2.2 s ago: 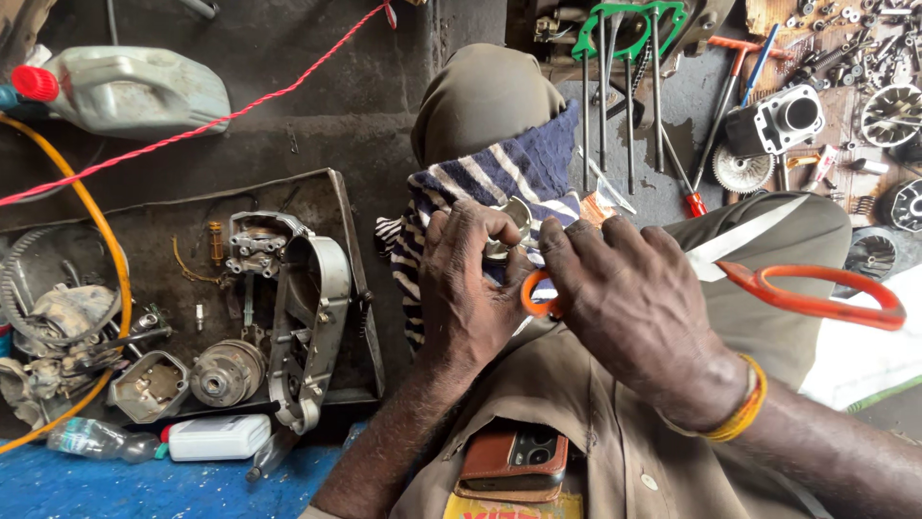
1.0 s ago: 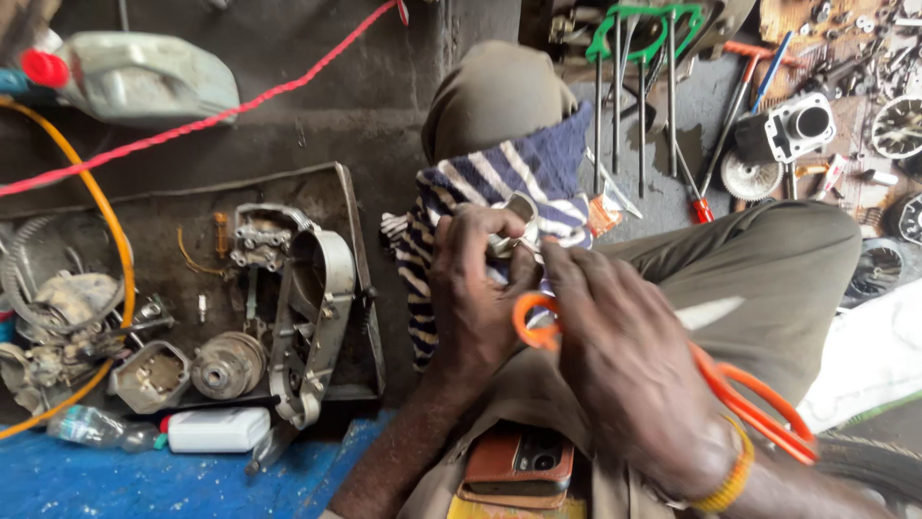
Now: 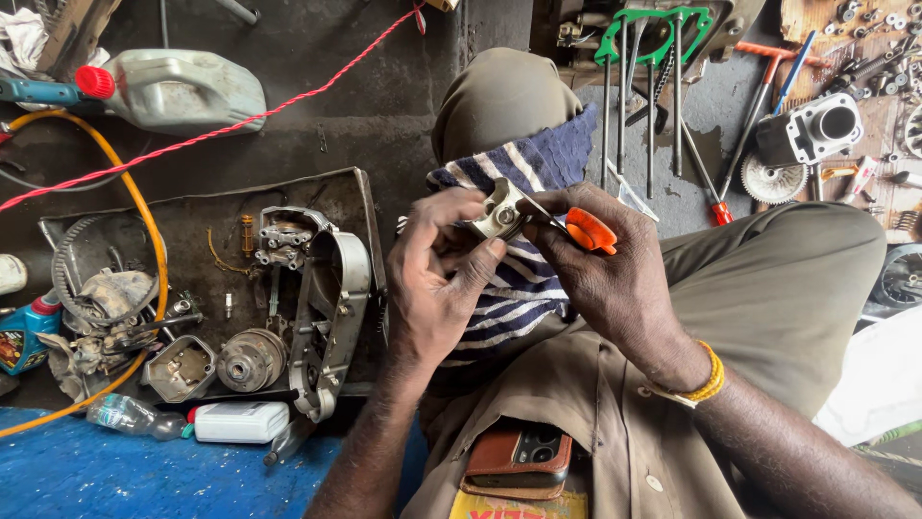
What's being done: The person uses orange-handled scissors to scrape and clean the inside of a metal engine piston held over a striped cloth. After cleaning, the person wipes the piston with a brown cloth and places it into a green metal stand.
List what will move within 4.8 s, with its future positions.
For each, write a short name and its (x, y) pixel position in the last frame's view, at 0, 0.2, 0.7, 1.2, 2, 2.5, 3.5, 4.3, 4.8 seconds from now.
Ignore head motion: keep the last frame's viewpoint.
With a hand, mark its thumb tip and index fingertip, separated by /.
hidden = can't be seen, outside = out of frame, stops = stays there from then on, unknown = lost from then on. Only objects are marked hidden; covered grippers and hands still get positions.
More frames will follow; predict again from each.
metal engine piston: (501, 211) (498, 212) (541, 231) (596, 244) (591, 239) (592, 231) (579, 229) (575, 241) (565, 237)
orange-handled scissors: (594, 234) (600, 227) (673, 236) (697, 251) (705, 320) (691, 319) (691, 320) (718, 339) (707, 332)
left hand: (502, 245)/(482, 210) (513, 251)/(475, 157) (595, 273)/(530, 178) (583, 232)/(607, 217) (595, 235)/(599, 217) (591, 225)/(590, 206) (594, 231)/(588, 211) (595, 249)/(585, 230) (578, 247)/(572, 223)
right hand: (537, 230)/(533, 211) (539, 226)/(530, 204) (593, 229)/(577, 202) (638, 246)/(624, 223) (628, 274)/(631, 257) (618, 261)/(623, 252) (604, 263)/(614, 256) (604, 296)/(617, 239) (592, 287)/(603, 244)

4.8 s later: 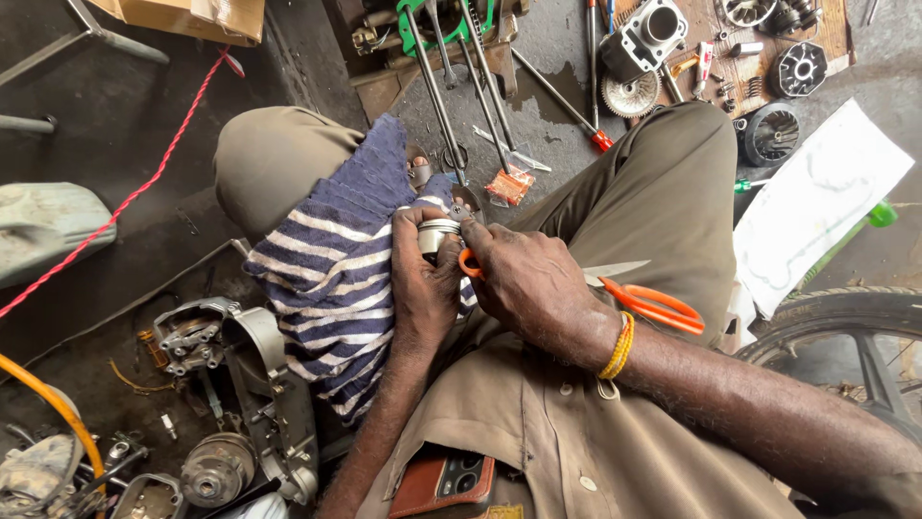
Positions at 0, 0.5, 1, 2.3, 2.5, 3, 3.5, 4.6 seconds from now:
metal engine piston: (438, 236) (431, 239) (441, 243) (446, 252) (447, 253) (443, 244) (446, 238) (429, 258)
orange-handled scissors: (594, 278) (586, 268) (602, 272) (647, 217) (641, 218) (634, 220) (605, 244) (598, 276)
left hand: (454, 241)/(440, 220) (452, 235)/(433, 224) (459, 244)/(446, 227) (481, 277)/(452, 211) (485, 277)/(459, 214) (456, 253)/(455, 214) (433, 218)/(445, 211) (385, 223)/(437, 223)
right hand: (479, 277)/(473, 231) (476, 270)/(473, 244) (486, 278)/(478, 246) (515, 265)/(504, 224) (506, 264)/(503, 228) (499, 248)/(504, 234) (480, 245)/(483, 228) (482, 273)/(474, 253)

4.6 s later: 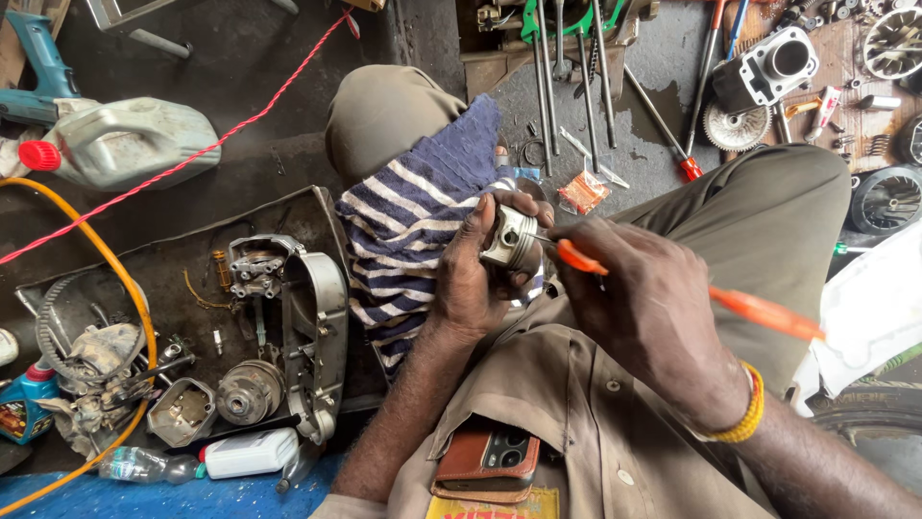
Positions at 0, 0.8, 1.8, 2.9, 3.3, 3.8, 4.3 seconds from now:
metal engine piston: (510, 238) (519, 241) (531, 225) (551, 227) (531, 228) (517, 224) (506, 216)
orange-handled scissors: (684, 288) (713, 238) (747, 288) (737, 248) (712, 254) (672, 275) (641, 269)
left hand: (477, 195)/(525, 207) (500, 197)/(540, 213) (500, 208)/(534, 191) (507, 194)/(562, 191) (486, 195)/(532, 207) (475, 188)/(516, 203) (471, 182)/(511, 200)
right hand: (563, 261)/(560, 240) (559, 255)/(535, 203) (640, 247)/(642, 231) (630, 195)/(643, 161) (593, 251)/(605, 223) (556, 252)/(574, 235) (543, 226)/(556, 228)

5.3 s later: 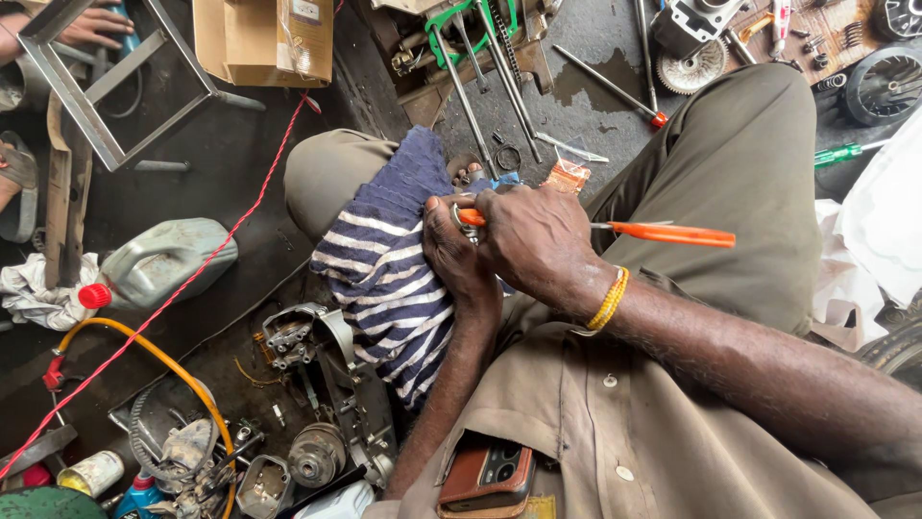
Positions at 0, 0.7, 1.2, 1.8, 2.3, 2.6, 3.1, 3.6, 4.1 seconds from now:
metal engine piston: (465, 223) (463, 218) (476, 237) (477, 246) (452, 250) (464, 274) (452, 257) (476, 274) (464, 281)
orange-handled scissors: (596, 226) (590, 219) (688, 238) (669, 239) (708, 239) (727, 267) (676, 292) (685, 268) (651, 280)
left hand: (434, 202)/(473, 202) (431, 206)/(467, 204) (437, 211)/(475, 207) (427, 220)/(467, 214) (408, 204)/(478, 214) (417, 211)/(493, 243) (414, 211)/(460, 218) (421, 240)/(488, 242) (424, 254)/(466, 257)
right hand: (482, 226)/(488, 220) (476, 230)/(492, 227) (546, 229)/(548, 221) (532, 263)/(525, 232) (562, 222)/(551, 204) (590, 266)/(585, 250) (586, 297)/(569, 237) (569, 331)/(536, 244) (532, 324)/(509, 249)

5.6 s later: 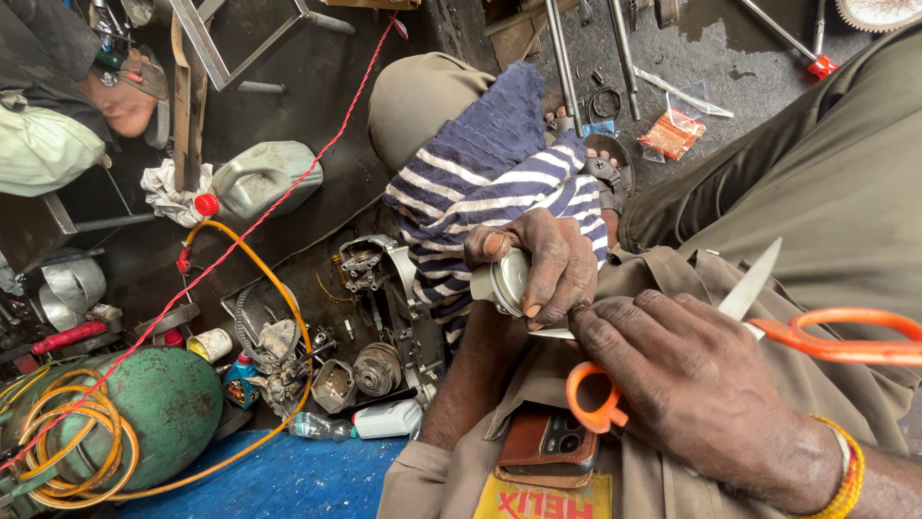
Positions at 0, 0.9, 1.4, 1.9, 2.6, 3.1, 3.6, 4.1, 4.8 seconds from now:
metal engine piston: (503, 283) (579, 221) (644, 185) (660, 163) (664, 157) (684, 171) (666, 174) (602, 226) (586, 260)
orange-handled scissors: (738, 326) outside hidden hidden hidden hidden hidden outside outside
left hand: (478, 239)/(534, 276) (530, 163)/(600, 183) (628, 156)/(657, 143) (621, 137)/(674, 127) (594, 147)/(648, 139) (699, 225)/(676, 116) (664, 195)/(654, 146) (590, 184)/(617, 211) (589, 221)/(600, 251)
right hand: (617, 392)/(586, 321) outside outside (921, 187)/outside (718, 160)/(701, 162) (710, 175)/(672, 147) (724, 176)/(711, 149) outside outside

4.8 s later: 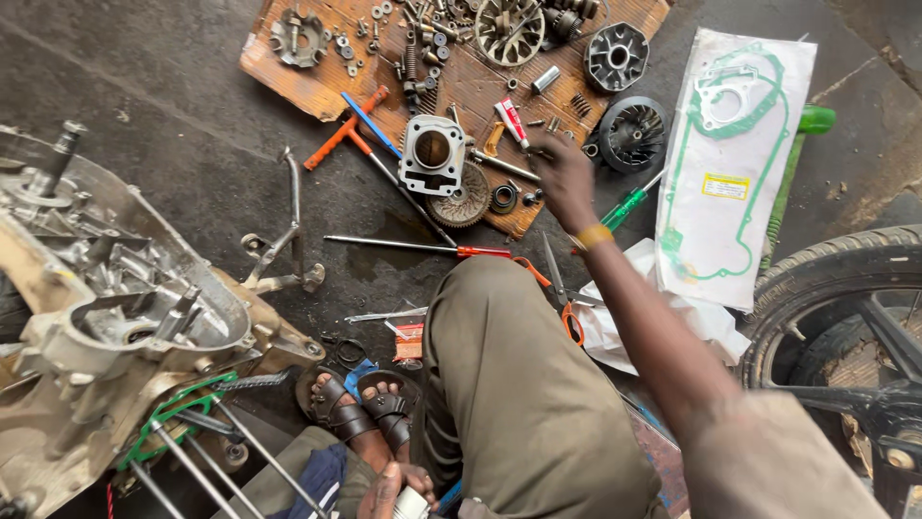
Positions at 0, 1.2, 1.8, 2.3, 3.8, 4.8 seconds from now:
metal engine piston: (411, 505) hidden outside outside hidden outside
small amber-brown packet: (494, 137) (442, 452) (416, 449) (391, 450) (424, 449) (446, 451)
left hand: (390, 467)/(417, 481) outside outside outside outside outside
right hand: (530, 158)/(531, 145) outside outside outside outside outside

